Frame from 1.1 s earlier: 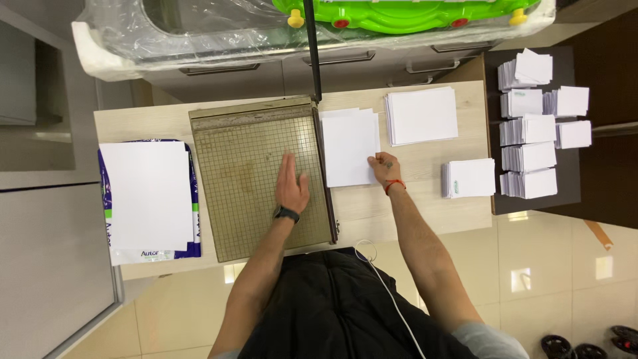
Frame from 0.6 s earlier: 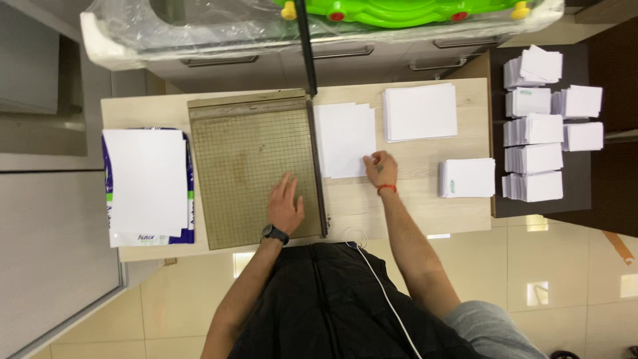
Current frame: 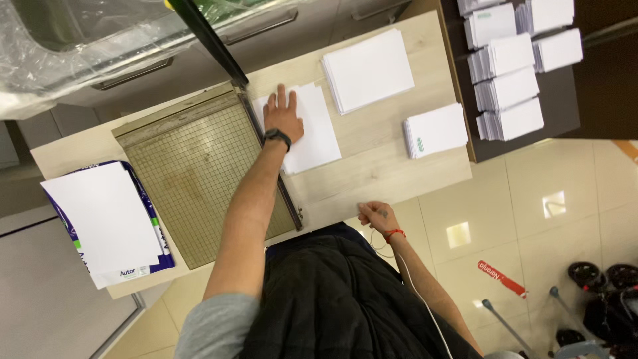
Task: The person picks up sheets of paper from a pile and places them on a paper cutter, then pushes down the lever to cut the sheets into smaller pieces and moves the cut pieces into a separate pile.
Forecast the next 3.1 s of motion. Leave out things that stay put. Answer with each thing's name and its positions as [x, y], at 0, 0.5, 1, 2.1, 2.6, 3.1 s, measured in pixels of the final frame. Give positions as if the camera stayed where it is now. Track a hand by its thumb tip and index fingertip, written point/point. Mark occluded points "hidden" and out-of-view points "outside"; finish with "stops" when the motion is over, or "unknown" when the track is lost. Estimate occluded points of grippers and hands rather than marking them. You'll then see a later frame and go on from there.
thin stack of white cut paper: [301, 129] [369, 200] [378, 184] [370, 129] [377, 91] [383, 74]
left hand: [301, 122]/[293, 93] [350, 198]/[351, 171] [349, 174]/[347, 168] [344, 140]/[344, 131] [348, 108]/[343, 118] [355, 90]/[350, 98]
right hand: [357, 204]/[358, 211] [371, 210]/[372, 210] [398, 194]/[397, 192] [387, 118]/[384, 113] [400, 84]/[406, 82] [403, 66]/[409, 65]

